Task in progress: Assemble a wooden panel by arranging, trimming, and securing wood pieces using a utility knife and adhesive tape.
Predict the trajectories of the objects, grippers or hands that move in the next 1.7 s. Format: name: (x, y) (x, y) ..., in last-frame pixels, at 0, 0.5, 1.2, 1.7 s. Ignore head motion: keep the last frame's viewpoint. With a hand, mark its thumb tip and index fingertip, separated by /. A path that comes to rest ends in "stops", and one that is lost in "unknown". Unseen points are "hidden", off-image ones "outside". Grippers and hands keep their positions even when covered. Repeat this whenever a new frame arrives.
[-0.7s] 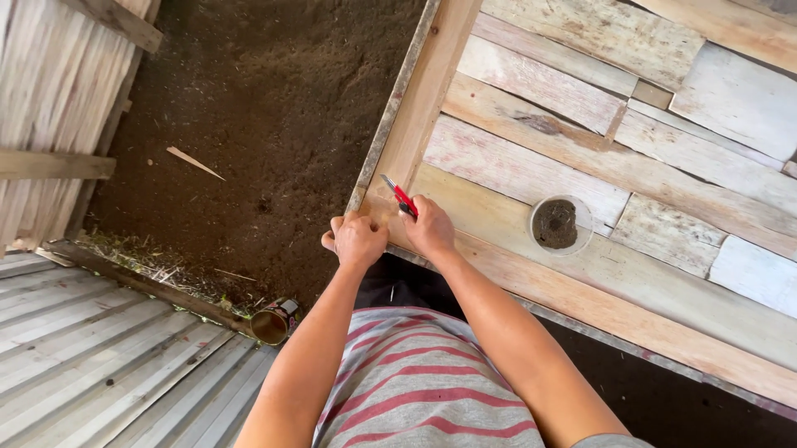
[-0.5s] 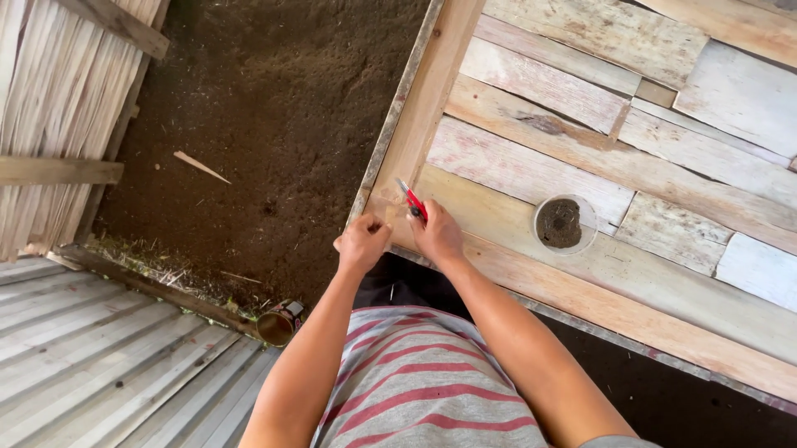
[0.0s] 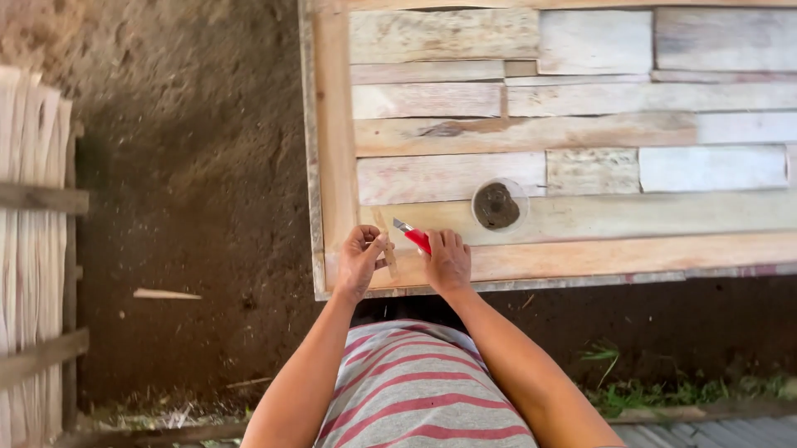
red utility knife: (416, 238) (429, 256) stops
strip of brown adhesive tape: (385, 241) (436, 218) (541, 192) (575, 189)
left hand: (383, 235)/(379, 235) (431, 208)/(429, 208) (541, 188)/(535, 183) (584, 157)/(570, 155)
right hand: (423, 254)/(428, 235) (451, 238)/(443, 230) (547, 216)/(550, 218) (575, 219)/(575, 218)

